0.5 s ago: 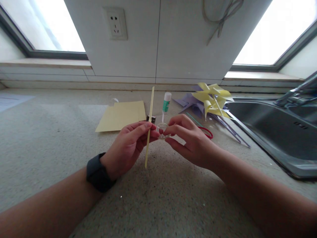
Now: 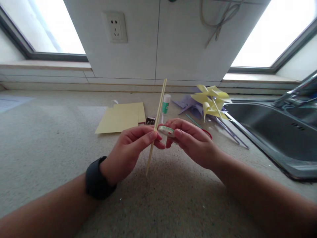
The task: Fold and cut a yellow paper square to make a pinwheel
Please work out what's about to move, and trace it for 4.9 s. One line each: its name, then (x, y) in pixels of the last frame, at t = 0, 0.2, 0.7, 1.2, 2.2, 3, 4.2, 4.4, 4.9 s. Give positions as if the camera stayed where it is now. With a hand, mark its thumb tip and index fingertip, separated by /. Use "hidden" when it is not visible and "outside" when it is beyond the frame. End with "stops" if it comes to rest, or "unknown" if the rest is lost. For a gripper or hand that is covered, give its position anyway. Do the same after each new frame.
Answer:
rolled yellow paper stick: (156, 127) (160, 125) (166, 125) (161, 124) (163, 125) (159, 123) (160, 135) stops
roll of clear tape: (166, 132) (168, 135) (170, 139) (169, 137) (169, 137) (166, 136) (169, 149) stops
left hand: (156, 132)/(160, 138) (159, 137)/(166, 143) (163, 140)/(169, 153) (159, 137)/(166, 141) (162, 140)/(169, 145) (158, 135)/(165, 138) (163, 137)/(165, 141) stops
right hand: (174, 130)/(170, 134) (175, 133)/(168, 136) (176, 149)/(175, 156) (175, 147)/(171, 150) (174, 145)/(172, 151) (169, 143)/(165, 147) (176, 153)/(170, 155) (177, 154)/(168, 155) (176, 156)/(168, 157)

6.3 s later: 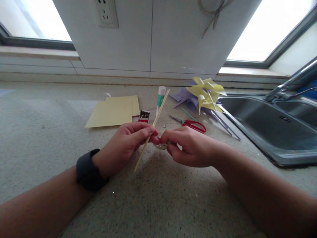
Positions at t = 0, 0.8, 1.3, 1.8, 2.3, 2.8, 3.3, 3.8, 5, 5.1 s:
rolled yellow paper stick: (152, 129) (149, 127) (143, 119) (144, 119) (144, 119) (142, 119) stops
roll of clear tape: (161, 143) (161, 139) (157, 125) (157, 125) (157, 126) (156, 125) stops
left hand: (155, 128)/(158, 133) (153, 125)/(157, 129) (145, 118)/(150, 121) (146, 118)/(151, 122) (147, 119)/(149, 122) (143, 117)/(148, 120) (143, 118)/(148, 121) stops
right hand: (170, 148)/(162, 149) (170, 144)/(159, 145) (161, 135)/(167, 129) (168, 128)/(167, 132) (173, 118)/(174, 119) (172, 119)/(172, 117) (171, 126)/(167, 124) (181, 132)/(182, 141) (163, 131)/(163, 127) (161, 133)/(162, 128)

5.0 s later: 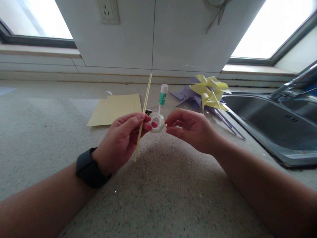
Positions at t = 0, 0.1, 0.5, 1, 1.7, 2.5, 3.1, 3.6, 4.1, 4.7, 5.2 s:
rolled yellow paper stick: (143, 117) (143, 117) (143, 117) (143, 117) (143, 117) (146, 118) (151, 123) (152, 124) (152, 124) (151, 123) (148, 121)
roll of clear tape: (157, 122) (157, 122) (157, 122) (157, 122) (157, 123) (159, 126) (163, 133) (163, 134) (163, 134) (162, 134) (161, 129)
left hand: (143, 116)/(149, 119) (143, 116)/(149, 119) (143, 115)/(150, 119) (143, 115)/(150, 119) (144, 116)/(149, 120) (149, 116)/(153, 119) (155, 122)/(158, 125) (155, 122)/(159, 127) (154, 122)/(159, 127) (153, 121)/(159, 126) (151, 119)/(155, 122)
right hand: (167, 130)/(166, 126) (164, 132)/(166, 126) (164, 131)/(161, 131) (165, 132)/(166, 130) (164, 130)/(174, 133) (171, 132)/(162, 121) (173, 138)/(163, 137) (173, 140)/(166, 137) (173, 142)/(167, 138) (173, 142)/(167, 139) (174, 138)/(162, 130)

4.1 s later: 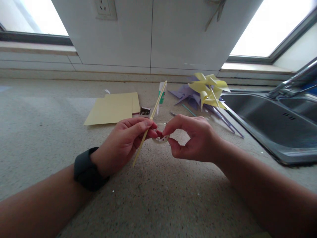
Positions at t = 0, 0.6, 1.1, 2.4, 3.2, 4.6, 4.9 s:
rolled yellow paper stick: (150, 122) (149, 121) (146, 119) (145, 118) (147, 119) (157, 122) (159, 124)
roll of clear tape: (161, 133) (160, 133) (159, 128) (158, 125) (159, 128) (170, 112) (170, 112)
left hand: (153, 121)/(157, 125) (151, 120)/(157, 124) (149, 117)/(153, 121) (149, 116)/(152, 120) (152, 118)/(153, 122) (159, 125)/(161, 132) (162, 127)/(163, 134)
right hand: (171, 140)/(165, 137) (171, 141)/(165, 138) (172, 136)/(160, 129) (172, 131)/(170, 131) (180, 119)/(175, 116) (171, 111)/(175, 110) (169, 112)/(165, 112)

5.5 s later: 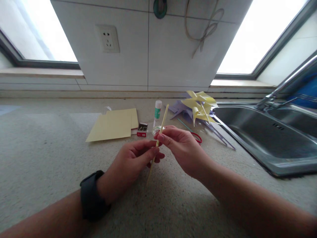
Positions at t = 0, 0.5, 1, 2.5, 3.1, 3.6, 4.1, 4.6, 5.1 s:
rolled yellow paper stick: (158, 143) (158, 146) (159, 151) (151, 143) (151, 143) (151, 142) (151, 141) stops
roll of clear tape: (159, 131) (158, 130) (157, 132) hidden (158, 138) (158, 138) (158, 137) (160, 141) (160, 140)
left hand: (160, 148)/(164, 146) (157, 146)/(164, 147) (162, 153)/(165, 156) (153, 140)/(156, 146) (153, 141)/(156, 146) (152, 140)/(156, 146) (156, 143)/(160, 140) stops
right hand: (156, 135)/(156, 143) (156, 139)/(155, 144) (155, 144)/(158, 153) (160, 144)/(155, 143) (159, 145)/(154, 145) (158, 145)/(152, 142) (159, 145)/(152, 141) (158, 144)/(156, 143) (158, 143)/(156, 143)

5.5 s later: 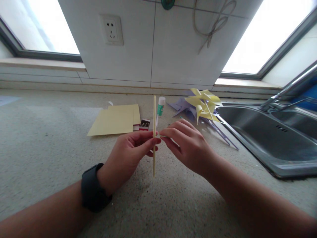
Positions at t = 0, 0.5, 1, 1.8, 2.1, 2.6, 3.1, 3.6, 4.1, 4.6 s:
left hand: (161, 140)/(163, 136) (159, 139)/(160, 136) (160, 142)/(160, 136) (160, 140)/(157, 135) (159, 138)/(156, 135) (159, 138)/(159, 134) (160, 140)/(162, 135) (161, 139)/(161, 134) (159, 136)/(162, 133) (157, 136)/(158, 137)
right hand: (163, 139)/(161, 139) (164, 139)/(155, 135) (164, 140)/(158, 140) (165, 139)/(162, 139) (166, 139)/(161, 139) (165, 139)/(161, 139) (166, 140)/(160, 139) (164, 140)/(159, 138) (164, 140)/(158, 137) (163, 143)/(156, 139)

